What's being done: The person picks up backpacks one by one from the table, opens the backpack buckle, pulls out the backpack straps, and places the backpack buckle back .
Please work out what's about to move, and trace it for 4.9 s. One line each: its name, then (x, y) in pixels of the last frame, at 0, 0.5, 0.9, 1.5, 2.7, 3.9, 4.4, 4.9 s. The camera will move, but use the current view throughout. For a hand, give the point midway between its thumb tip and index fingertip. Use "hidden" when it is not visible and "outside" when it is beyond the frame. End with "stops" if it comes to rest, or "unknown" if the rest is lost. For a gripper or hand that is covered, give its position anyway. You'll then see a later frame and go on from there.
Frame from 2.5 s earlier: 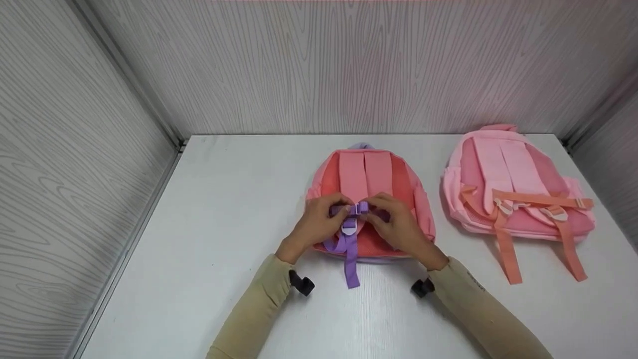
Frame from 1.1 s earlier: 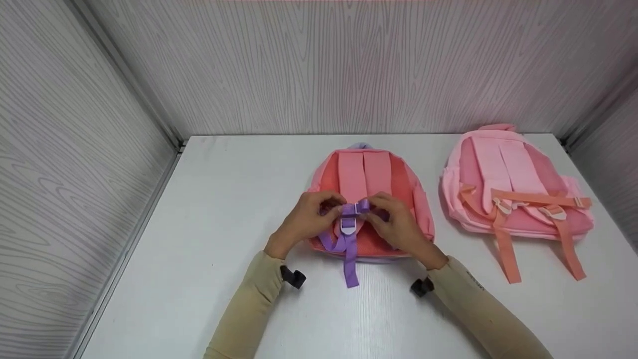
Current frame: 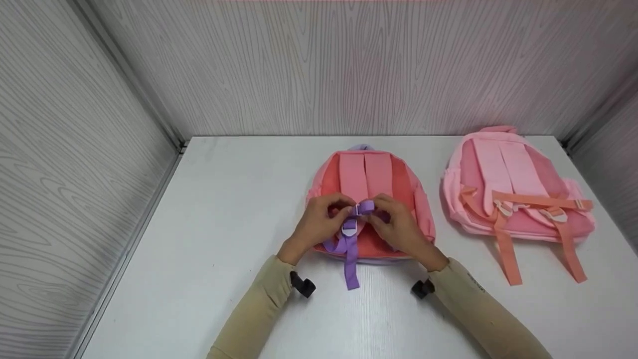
right hand: (358, 208) (357, 208) (359, 208) (357, 208) (350, 202) (367, 198) (389, 190) (409, 190)

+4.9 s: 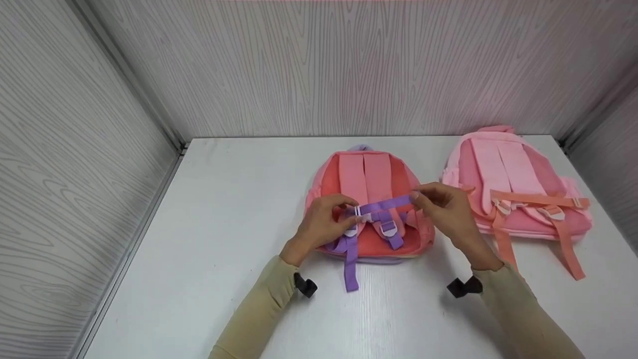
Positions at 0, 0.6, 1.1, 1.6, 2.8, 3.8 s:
left hand: (355, 208) (360, 208) (370, 206) (383, 206) (411, 208) (415, 212)
right hand: (408, 189) (414, 191) (417, 193) (421, 196) (424, 201) (423, 205)

